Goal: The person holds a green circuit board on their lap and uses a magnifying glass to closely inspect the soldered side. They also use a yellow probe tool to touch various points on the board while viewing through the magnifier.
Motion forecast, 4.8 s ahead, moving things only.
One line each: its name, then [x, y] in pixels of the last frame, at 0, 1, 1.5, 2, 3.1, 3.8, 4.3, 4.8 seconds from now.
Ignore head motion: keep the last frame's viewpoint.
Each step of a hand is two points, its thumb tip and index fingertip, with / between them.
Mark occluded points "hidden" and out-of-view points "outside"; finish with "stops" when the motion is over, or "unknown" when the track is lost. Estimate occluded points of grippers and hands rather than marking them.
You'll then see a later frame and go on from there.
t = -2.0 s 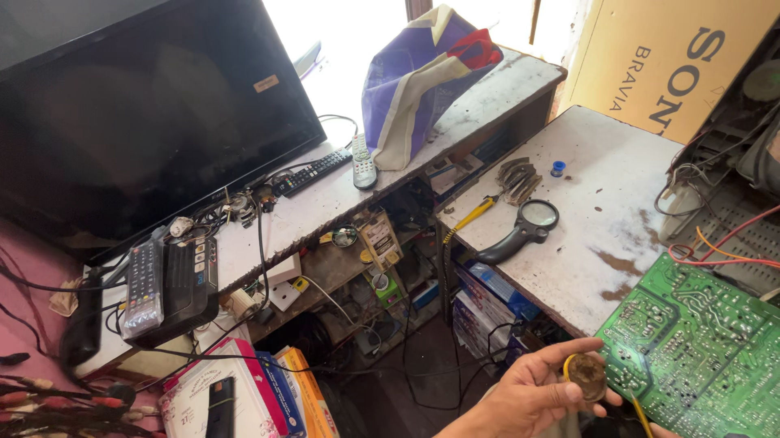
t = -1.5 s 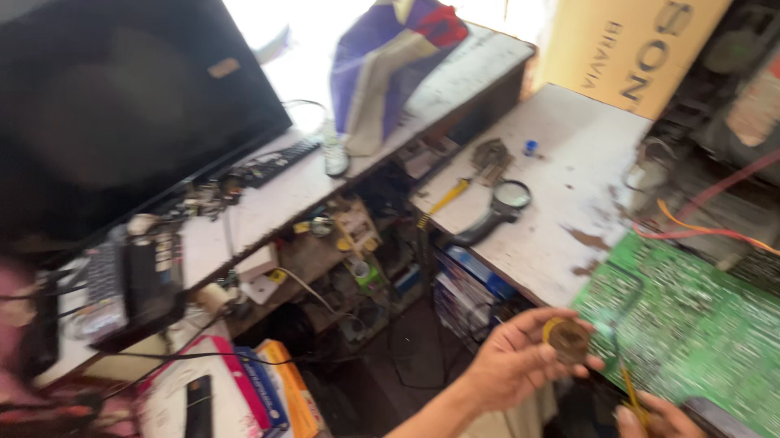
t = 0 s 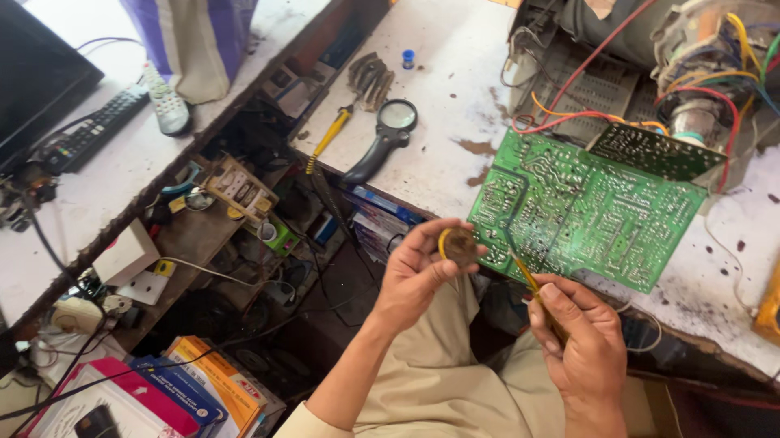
small round flux tin: [458, 246] [518, 281] [519, 281] [478, 246] [431, 185] stops
yellow tester screwdriver: [537, 293] [568, 323] [555, 319] [608, 345] [616, 358] [618, 357] [632, 359] [631, 356]
black magnifying glass: [385, 139] [385, 139] [385, 139] [385, 139] [393, 140] [518, 260] [589, 257] [593, 262]
left hand: [454, 264]/[457, 223] [506, 298]/[518, 255] [509, 302]/[522, 256] [474, 271]/[469, 221] [390, 165]/[373, 151] [510, 307]/[497, 265] [573, 298]/[559, 270] [575, 301]/[562, 273]
right hand: [553, 290]/[538, 278] [557, 317]/[567, 299] [547, 318]/[555, 298] [620, 339]/[609, 325] [627, 352]/[620, 340] [629, 356]/[623, 343] [641, 359]/[637, 347] [639, 356]/[635, 343]

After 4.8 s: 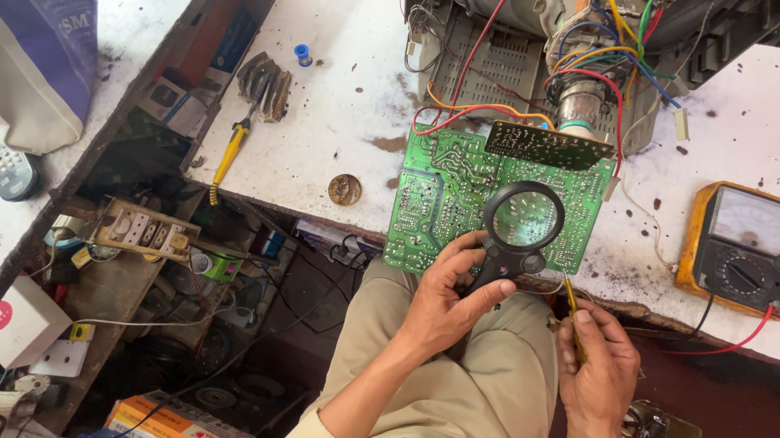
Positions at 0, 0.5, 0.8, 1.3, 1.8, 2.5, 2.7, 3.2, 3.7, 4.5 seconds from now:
yellow tester screwdriver: [575, 318] [570, 316] [569, 315] [566, 312] [562, 310] [561, 311] [562, 313] [562, 315] [564, 317] [567, 320]
black magnifying glass: [513, 249] [517, 244] [519, 245] [500, 245] [497, 248] [496, 253] [493, 257] [491, 263] [500, 272] [500, 278]
left hand: [508, 286]/[493, 257] [511, 283]/[497, 255] [514, 284]/[500, 256] [496, 284]/[485, 256] [494, 287]/[480, 262] [494, 294]/[475, 269] [491, 296]/[472, 274] [488, 303]/[474, 280] [496, 309]/[482, 289] [496, 313]/[483, 295]

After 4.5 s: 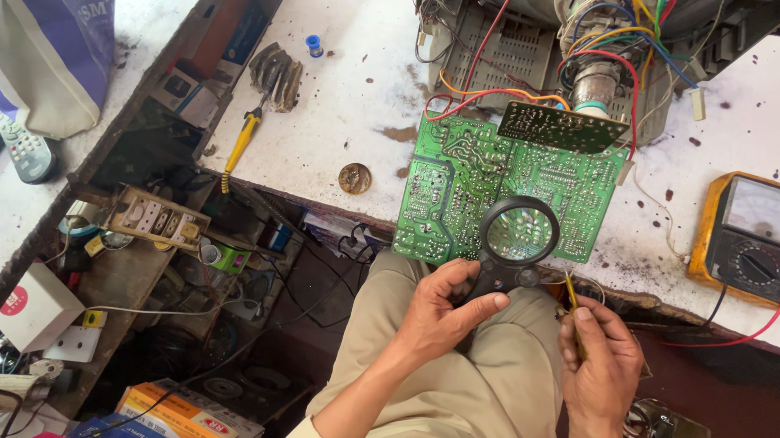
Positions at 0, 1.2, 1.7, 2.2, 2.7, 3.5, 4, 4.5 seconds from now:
yellow tester screwdriver: [574, 313] hidden hidden hidden [570, 230] [568, 236] [671, 238] hidden
black magnifying glass: [508, 265] [510, 261] [512, 260] [515, 260] [512, 260] [511, 259] [450, 255] [304, 271]
left hand: [503, 302]/[490, 284] [504, 298]/[489, 282] [505, 298]/[492, 282] [507, 298]/[494, 281] [504, 297]/[491, 281] [503, 297]/[493, 280] [447, 296]/[448, 281] [315, 299]/[315, 292]
right hand: [582, 314]/[579, 300] [543, 234]/[546, 216] [545, 236]/[547, 216] [548, 239]/[542, 210] [552, 240]/[539, 211] [549, 243]/[547, 234] [664, 241]/[680, 234] [514, 212]/[523, 192]

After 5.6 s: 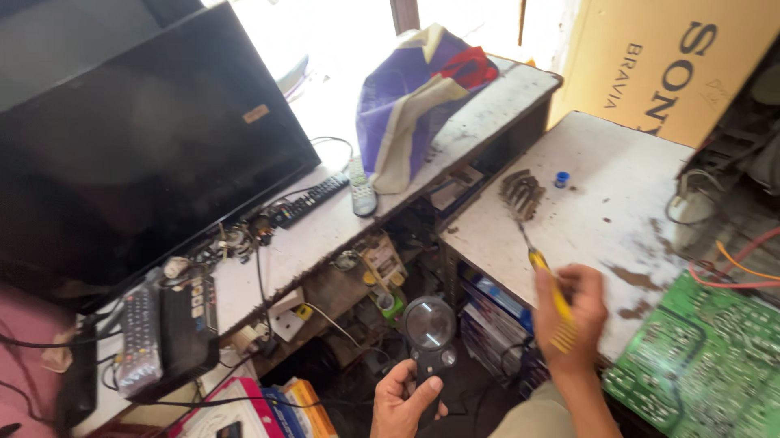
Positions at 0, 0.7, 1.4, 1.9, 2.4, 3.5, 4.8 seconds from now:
black magnifying glass: [431, 349] outside outside outside stops
yellow soldering iron: [544, 274] [679, 390] outside outside outside outside outside
left hand: [437, 379]/[437, 369] outside outside outside stops
right hand: [543, 277]/[559, 280] outside outside outside outside outside outside

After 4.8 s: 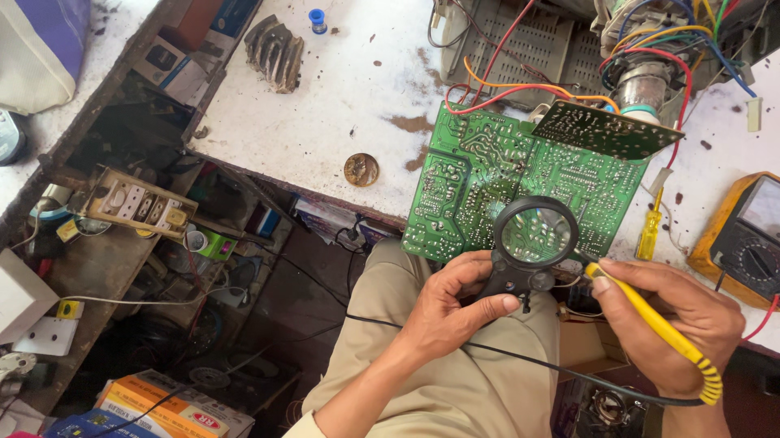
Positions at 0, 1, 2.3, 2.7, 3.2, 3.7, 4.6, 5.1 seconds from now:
yellow soldering iron: [613, 285] [608, 297] [604, 300] [623, 310] [614, 303] [611, 301] [655, 354] [654, 354]
left hand: [511, 305]/[511, 278] [510, 309]/[511, 281] [510, 309]/[509, 279] [510, 305]/[511, 276] [512, 303]/[511, 275] [511, 302]/[511, 274] [501, 304]/[496, 286] [502, 307]/[499, 287]
right hand: [607, 282]/[614, 268] [614, 288]/[604, 288] [611, 287]/[601, 288] [636, 299]/[624, 304] [628, 290]/[620, 292] [625, 292]/[617, 293] [680, 359]/[649, 359] [677, 356]/[653, 356]

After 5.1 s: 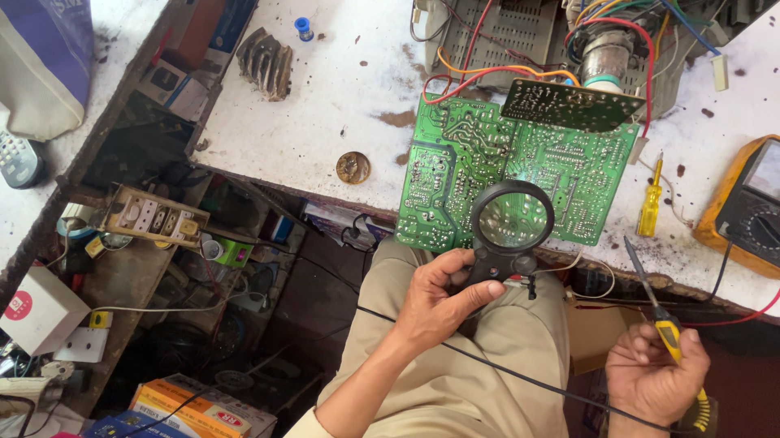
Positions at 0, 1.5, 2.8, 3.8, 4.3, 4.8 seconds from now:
black magnifying glass: [503, 251] [512, 258] [510, 271] [497, 268] [473, 269] [473, 265]
yellow soldering iron: [668, 332] [628, 304] [664, 332] [678, 336] [728, 318] [667, 223]
left hand: [497, 290]/[495, 270] [502, 300]/[498, 282] [505, 307]/[494, 295] [492, 307]/[490, 288] [470, 305]/[472, 283] [469, 303]/[464, 286]
right hand: [693, 333]/[667, 333] [644, 303]/[634, 306] [691, 334]/[660, 331] [708, 333]/[680, 324] [766, 343]/[729, 301] [646, 210]/[661, 209]

